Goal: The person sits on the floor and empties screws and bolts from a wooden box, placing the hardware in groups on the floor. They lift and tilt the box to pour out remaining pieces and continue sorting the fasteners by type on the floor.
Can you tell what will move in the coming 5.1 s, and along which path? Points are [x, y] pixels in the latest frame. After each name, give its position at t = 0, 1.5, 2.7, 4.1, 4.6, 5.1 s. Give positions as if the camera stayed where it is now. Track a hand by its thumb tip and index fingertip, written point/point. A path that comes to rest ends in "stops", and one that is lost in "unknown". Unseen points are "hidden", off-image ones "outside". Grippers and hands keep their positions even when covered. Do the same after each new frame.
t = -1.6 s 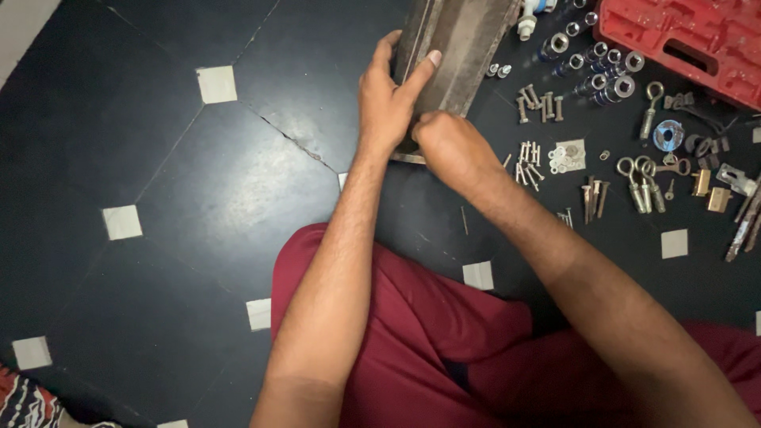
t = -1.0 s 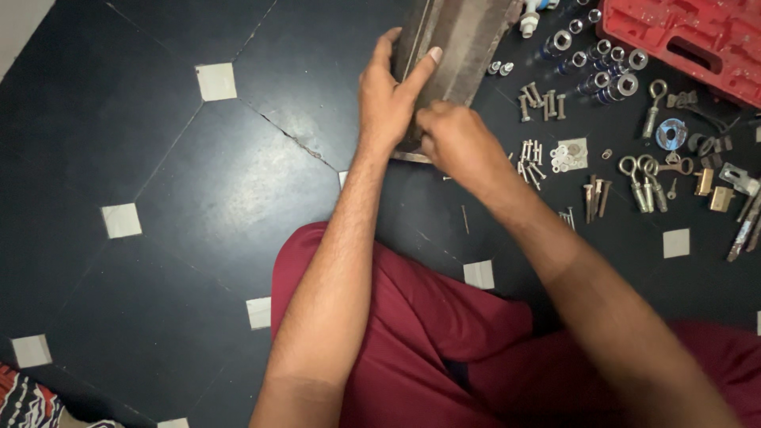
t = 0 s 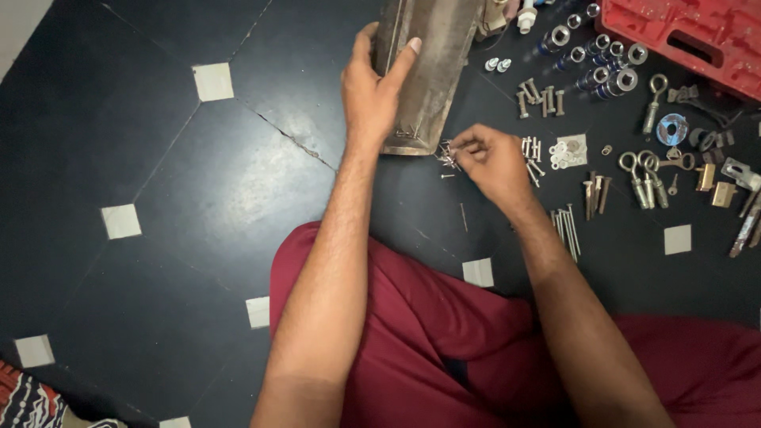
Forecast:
long wooden box: [429, 55] [436, 52] [438, 53] [430, 58] [424, 58] [398, 57]
left hand: [415, 44]/[382, 25] [418, 46]/[386, 25] [422, 49]/[390, 28] [414, 45]/[380, 25] [409, 43]/[375, 22] [379, 30]/[352, 16]
right hand: [459, 152]/[455, 145] [424, 126]/[418, 126] [416, 138]/[416, 121] [453, 151]/[451, 141] [453, 162]/[454, 133] [436, 174]/[440, 139]

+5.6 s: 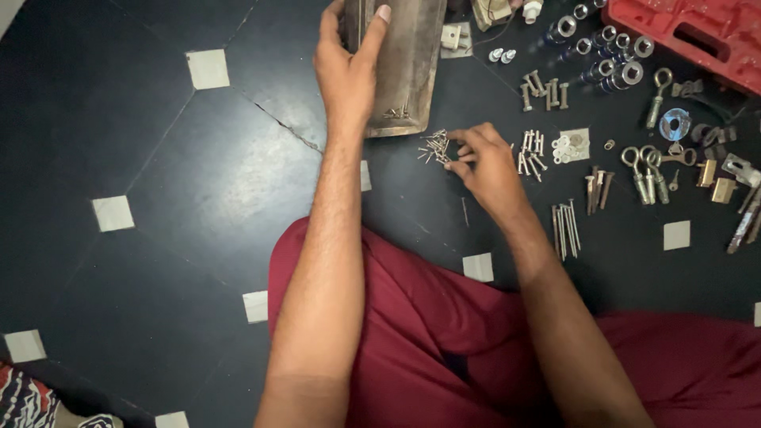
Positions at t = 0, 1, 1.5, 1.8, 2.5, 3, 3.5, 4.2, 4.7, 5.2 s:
long wooden box: [401, 45] [420, 43] [421, 43] [423, 45] [423, 46] [422, 48] [414, 49] [415, 49] [418, 50] [425, 46]
left hand: [382, 15]/outside [402, 24]/outside [403, 26]/[369, 6] [405, 27]/[372, 6] [406, 29]/[375, 8] [404, 29]/[372, 7] [399, 26]/[366, 6] [399, 25]/[366, 4] [402, 26]/[374, 8] [408, 24]/outside
right hand: [448, 169]/[447, 136] [412, 114]/[406, 113] [412, 113]/[409, 112] [413, 111]/[410, 110] [411, 116]/[405, 114] [409, 123]/[408, 115] [452, 146]/[449, 139] [467, 136]/[458, 127] [446, 121]/[441, 109] [413, 120]/[410, 116]

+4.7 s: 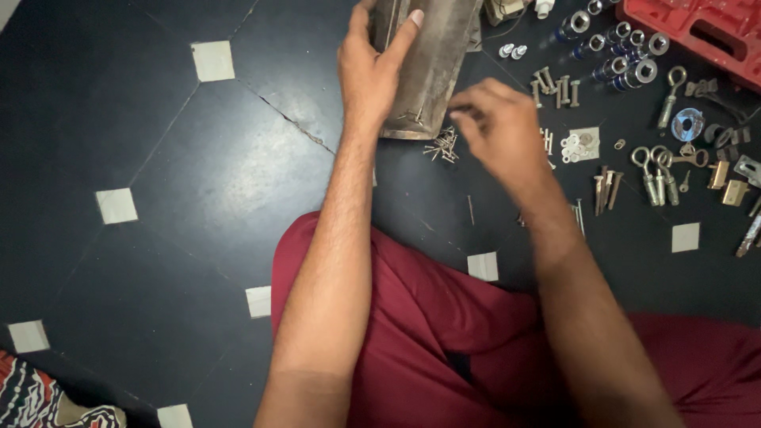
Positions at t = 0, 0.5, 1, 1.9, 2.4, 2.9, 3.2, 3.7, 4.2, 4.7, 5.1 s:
right hand: [456, 116]/[452, 104] [422, 114]/[419, 111] [425, 114]/[422, 113] [414, 122]/[417, 105] [416, 115]/[414, 105] [425, 111]/[419, 108] [426, 114]/[420, 112] [426, 111]/[424, 110] [429, 117]/[424, 112] [420, 122]/[418, 111] [420, 118]/[415, 100]

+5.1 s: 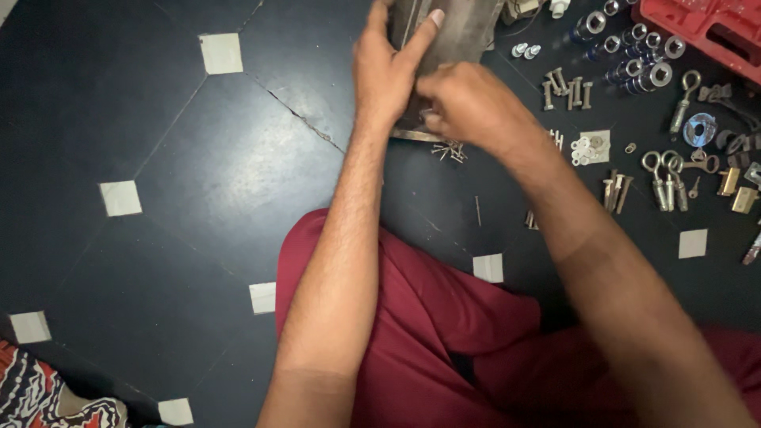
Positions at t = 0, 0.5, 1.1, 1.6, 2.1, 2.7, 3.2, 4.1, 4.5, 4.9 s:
pinch of small nails: [424, 114] [476, 131] hidden hidden hidden hidden hidden hidden hidden hidden
left hand: [433, 17]/outside [428, 15]/outside [428, 14]/outside [429, 16]/[400, 0] [431, 16]/outside [417, 9]/outside [391, 14]/outside [411, 15]/outside [428, 17]/outside [428, 15]/outside
right hand: [430, 117]/[426, 99] [482, 136]/[477, 122] [484, 134]/[479, 121] [483, 135]/[477, 122] [475, 111]/[470, 96] [471, 123]/[479, 106] [474, 123]/[483, 101] [476, 121]/[496, 101] [433, 107]/[446, 99] [443, 95]/[442, 97]

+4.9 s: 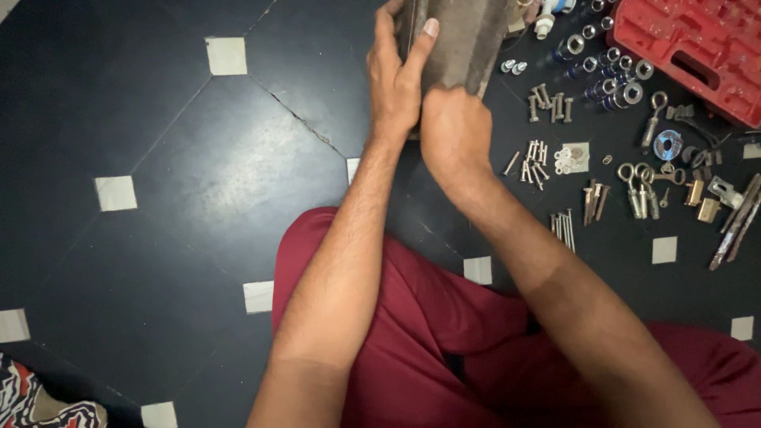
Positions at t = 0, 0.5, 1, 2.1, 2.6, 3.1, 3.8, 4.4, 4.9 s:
long wooden box: [457, 43] [459, 42] [457, 45] [441, 49] [438, 47] [444, 48] [461, 45] stops
left hand: [430, 26]/outside [432, 26]/[407, 0] [431, 28]/[410, 5] [413, 18]/[391, 3] [411, 19]/[386, 3] [420, 23]/[392, 2] [437, 28]/[411, 6] stops
right hand: [440, 103]/[439, 105] [437, 102]/[437, 105] [437, 108]/[437, 111] [471, 153]/[477, 135] [474, 141]/[481, 131] [445, 125]/[437, 118] [435, 122]/[429, 123] [438, 128]/[433, 119] [442, 111]/[436, 112]

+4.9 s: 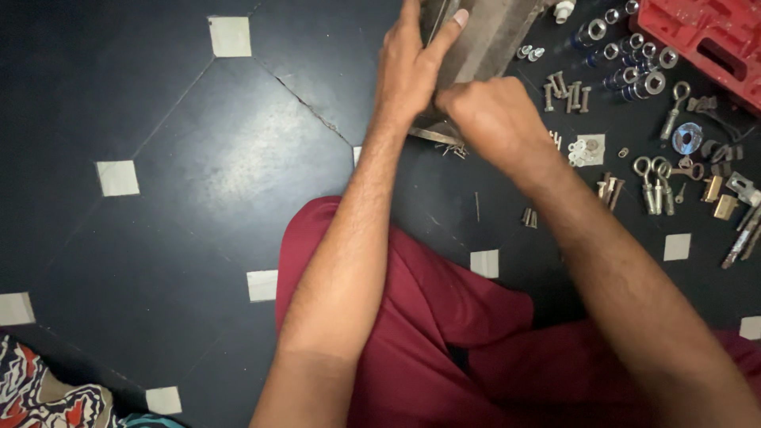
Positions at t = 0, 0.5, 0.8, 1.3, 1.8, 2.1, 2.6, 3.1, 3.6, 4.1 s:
left hand: [458, 19]/outside [464, 18]/[437, 0] [467, 18]/[438, 2] [469, 22]/outside [470, 25]/outside [472, 27]/outside [472, 25]/[442, 1] [470, 24]/[440, 8] stops
right hand: [458, 106]/[451, 108] [456, 111]/[451, 110] [457, 111]/[454, 109] [459, 113]/[459, 117] [461, 112]/[461, 115] [461, 111]/[462, 112] [461, 109]/[461, 112] [463, 110]/[456, 106] [465, 114]/[452, 103] [467, 120]/[455, 98]

